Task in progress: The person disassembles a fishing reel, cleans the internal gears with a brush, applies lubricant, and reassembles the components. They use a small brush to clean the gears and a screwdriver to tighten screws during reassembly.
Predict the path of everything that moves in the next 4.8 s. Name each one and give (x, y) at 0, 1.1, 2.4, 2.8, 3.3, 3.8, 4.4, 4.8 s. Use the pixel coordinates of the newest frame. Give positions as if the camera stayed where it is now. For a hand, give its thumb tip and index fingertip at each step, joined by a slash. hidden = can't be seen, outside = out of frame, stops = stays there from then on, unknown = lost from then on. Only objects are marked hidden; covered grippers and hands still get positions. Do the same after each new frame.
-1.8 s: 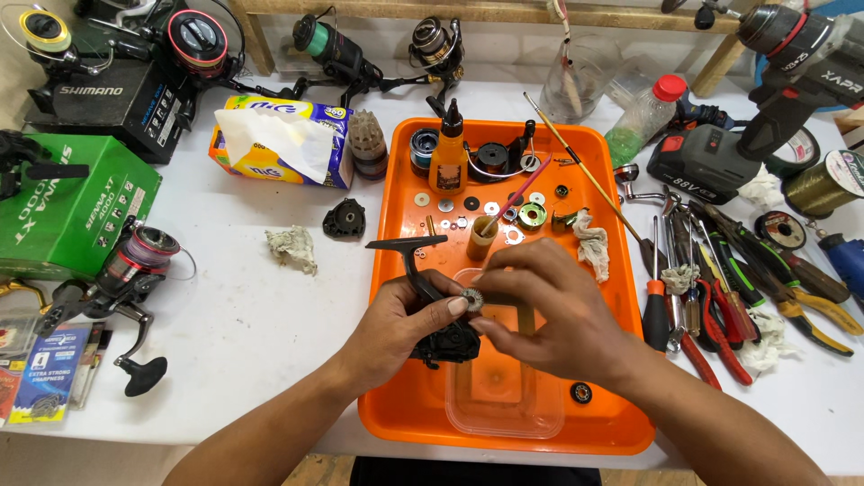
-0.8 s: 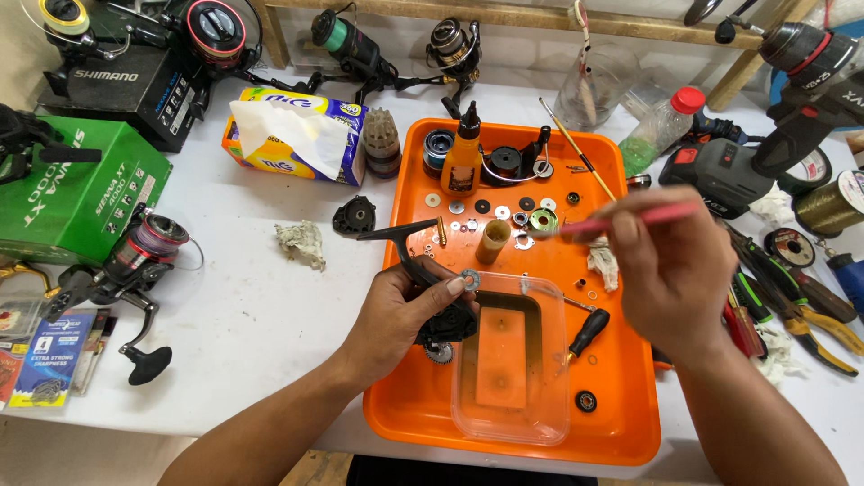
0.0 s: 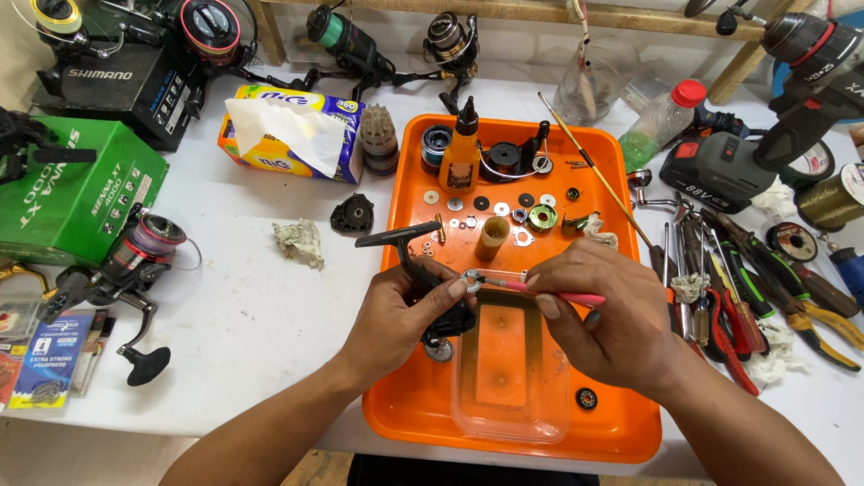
black fishing reel body: (445, 316) (446, 319) (434, 330) (439, 346) (439, 352) (445, 355) stops
small silver gear: (471, 281) (474, 283) (494, 329) (496, 342) (501, 349) (504, 347) (509, 355) (509, 361)
small pink-handled brush: (537, 290) (531, 307) (572, 266) (578, 284) (577, 305) (575, 365) (580, 329) (582, 320)
left hand: (462, 283)/(467, 290) (462, 286)/(468, 292) (466, 331)/(473, 326) (475, 331)/(476, 340) (483, 345)/(482, 349) (487, 349)/(485, 344) (489, 356)/(489, 354) (484, 368)/(489, 362)
right hand: (544, 299)/(534, 285) (527, 316)/(524, 305) (603, 240)/(586, 251) (610, 263)/(587, 273) (600, 299)/(579, 298) (589, 380)/(564, 366) (597, 331)/(568, 331) (603, 305)/(583, 320)

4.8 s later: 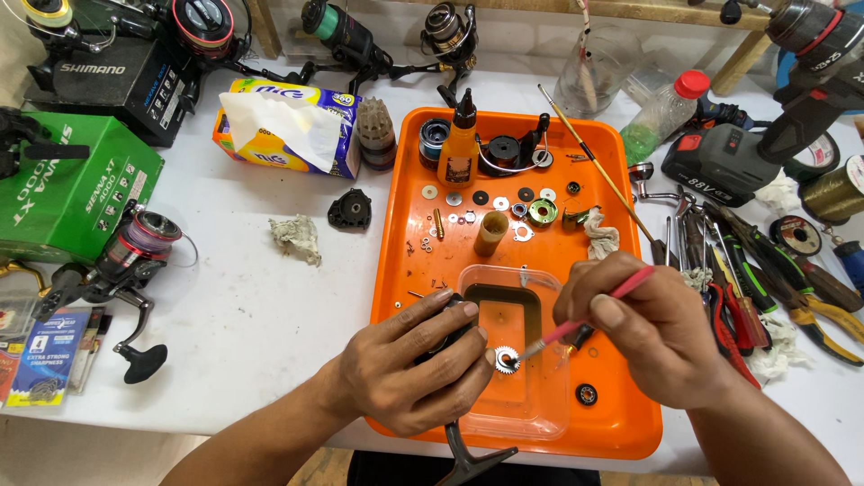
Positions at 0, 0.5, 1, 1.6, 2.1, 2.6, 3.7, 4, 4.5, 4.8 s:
black fishing reel body: (443, 351) (443, 352) (443, 352) (444, 353) (441, 355) (449, 358) (437, 344) (429, 298) (446, 323) (447, 323)
small silver gear: (506, 359) (506, 361) (508, 361) (507, 358) (505, 362) (511, 369) (489, 305) (467, 278) (479, 290) (481, 289)
small pink-handled brush: (581, 317) (567, 312) (572, 332) (589, 350) (570, 307) (552, 289) (550, 215) (545, 239) (526, 241) (526, 241)
left hand: (480, 366)/(486, 359) (478, 369)/(487, 363) (477, 371)/(485, 364) (482, 366)/(485, 363) (474, 382)/(485, 368) (482, 385)/(492, 374) (476, 324)/(472, 317) (452, 286)/(452, 281) (464, 297)/(465, 293) (466, 293)/(465, 295)
right hand: (602, 301)/(582, 316) (589, 292)/(564, 307) (596, 329)/(568, 331) (613, 353)/(586, 352) (590, 282)/(572, 299) (566, 258)/(551, 282) (558, 215)/(547, 208) (530, 227)/(533, 199) (475, 311)/(493, 278) (472, 296)/(489, 280)

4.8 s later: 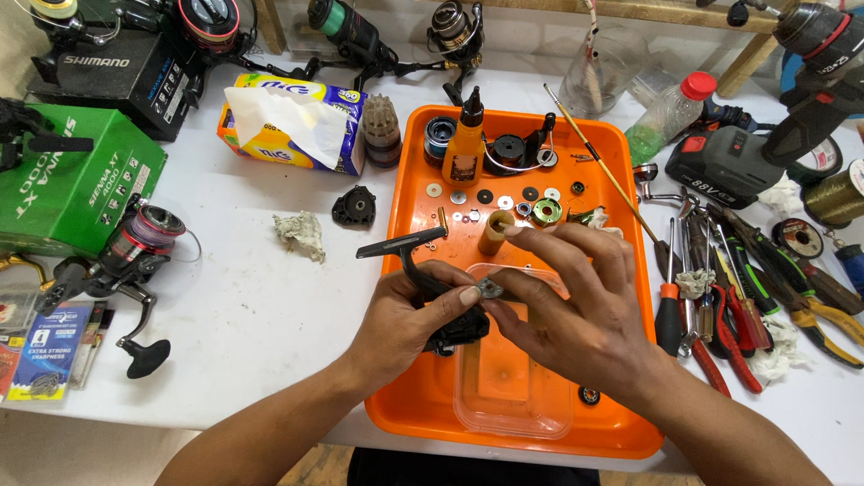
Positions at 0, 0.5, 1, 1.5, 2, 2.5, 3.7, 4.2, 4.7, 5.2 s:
black fishing reel body: (454, 321) (447, 329) (451, 335) (462, 315) (464, 311) (464, 313) (463, 312) (463, 312) (473, 275) (483, 286)
small silver gear: (489, 288) (480, 315) (472, 340) (474, 335) (476, 330) (476, 330) hidden hidden (488, 291) (498, 293)
left hand: (473, 292)/(472, 294) (455, 271)/(478, 271) (467, 275)/(492, 285) (468, 316)/(463, 244) (466, 337)/(455, 237) (470, 338)/(464, 266) (470, 334)/(464, 267) (466, 329)/(467, 261) (468, 303)/(464, 229) (483, 325)/(475, 232)
right hand: (481, 294)/(498, 279) (467, 340)/(463, 321) (485, 339)/(470, 324) (493, 330)/(508, 292) (493, 327)/(492, 302) (490, 323)/(492, 302) (493, 323)/(494, 302) (486, 322)/(484, 300) (508, 287)/(512, 276) (501, 299)/(522, 267)

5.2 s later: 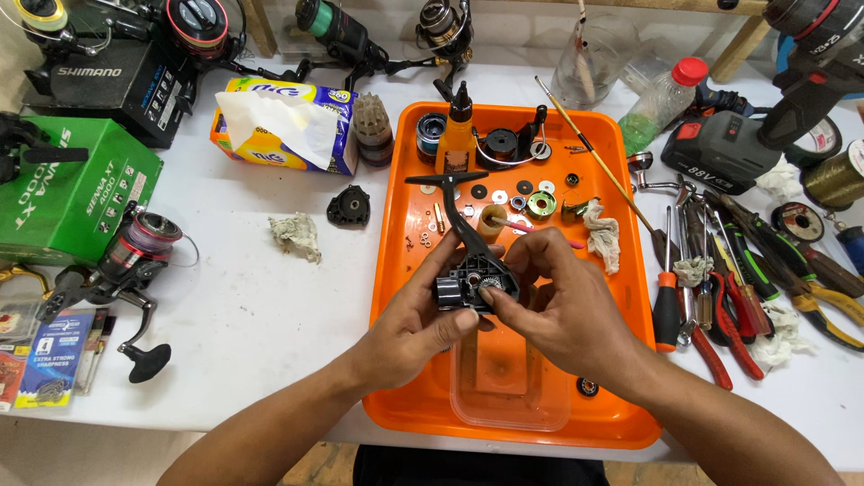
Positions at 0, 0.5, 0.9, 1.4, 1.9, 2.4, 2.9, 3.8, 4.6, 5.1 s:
black fishing reel body: (474, 279) (475, 284) (475, 287) (474, 291) (477, 328) (434, 278) (426, 263) (431, 258) (452, 265) (455, 272)
small silver gear: (490, 286) (493, 291) (490, 295) (489, 301) (476, 346) (429, 293) (423, 280) (428, 275) (452, 280) (457, 287)
small pink-handled brush: (537, 231) (537, 231) (537, 231) (537, 231) (537, 231) (537, 231) (537, 231) (541, 221) (545, 290) (538, 303)
left hand: (473, 318)/(465, 225) (479, 322)/(469, 227) (476, 325)/(471, 229) (471, 328)/(471, 235) (459, 343)/(500, 268) (381, 258)/(454, 242) (375, 251)/(443, 231) (394, 251)/(443, 228) (420, 270)/(463, 233) (432, 280)/(470, 239)
right hand: (494, 292)/(513, 259) (507, 289)/(511, 262) (504, 295)/(510, 265) (499, 302)/(515, 270) (543, 256)/(530, 231) (550, 264)/(551, 213) (509, 277)/(534, 281) (517, 225)/(513, 216) (522, 296)/(514, 283) (509, 305)/(495, 295)

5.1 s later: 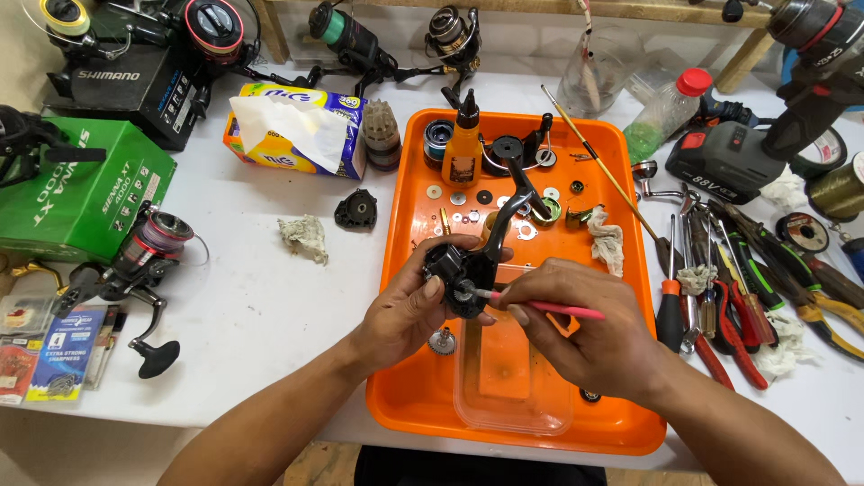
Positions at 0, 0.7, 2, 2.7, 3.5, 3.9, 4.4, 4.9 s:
black fishing reel body: (462, 275) (466, 276) (436, 249) (441, 254) (459, 269) (461, 272) (463, 274) (467, 276)
small silver gear: (463, 290) (466, 291) (438, 260) (445, 267) (459, 283) (462, 286) stops
small pink-handled brush: (543, 305) (541, 305) (562, 219) (549, 227) (542, 281) (546, 282) (538, 288) (536, 286)
left hand: (439, 282)/(477, 243) (444, 285)/(478, 246) (415, 255)/(437, 214) (423, 264)/(445, 221) (444, 280)/(468, 233) (448, 286)/(474, 240) (451, 285)/(477, 239) (457, 289)/(480, 243)
right hand: (514, 308)/(500, 298) (510, 307)/(501, 299) (542, 217)/(542, 212) (525, 226)/(515, 219) (523, 282)/(511, 275) (531, 282)/(515, 278) (523, 289)/(502, 287) (518, 283)/(497, 285)

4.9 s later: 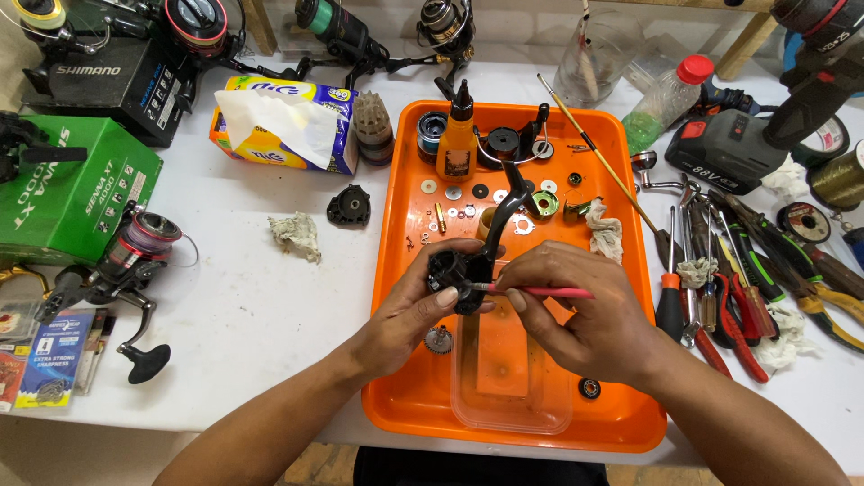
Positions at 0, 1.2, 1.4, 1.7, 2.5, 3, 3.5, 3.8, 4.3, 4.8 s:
black fishing reel body: (462, 275) (469, 280) (468, 281) (468, 281) (469, 283) (432, 247) (431, 247) (437, 251) (450, 266) (454, 269)
small silver gear: (463, 289) (467, 297) (467, 299) (468, 299) (467, 299) (436, 261) (435, 261) (441, 266) (453, 281) (457, 284)
small pink-handled brush: (532, 290) (535, 307) (530, 306) (530, 309) (534, 317) (591, 216) (543, 230) (568, 224) (530, 295) (526, 297)
left hand: (451, 289)/(474, 240) (453, 285)/(486, 244) (450, 288)/(487, 245) (450, 292)/(486, 248) (449, 293)/(487, 245) (413, 260)/(433, 215) (415, 260)/(434, 214) (420, 266)/(441, 220) (435, 283)/(462, 234) (439, 287)/(465, 237)
right hand: (513, 284)/(492, 285) (510, 301)/(494, 300) (511, 298)/(491, 301) (510, 301)/(494, 303) (512, 312)/(491, 312) (575, 209)/(565, 207) (521, 230)/(516, 222) (556, 220)/(545, 223) (515, 295)/(501, 288) (511, 296)/(495, 292)

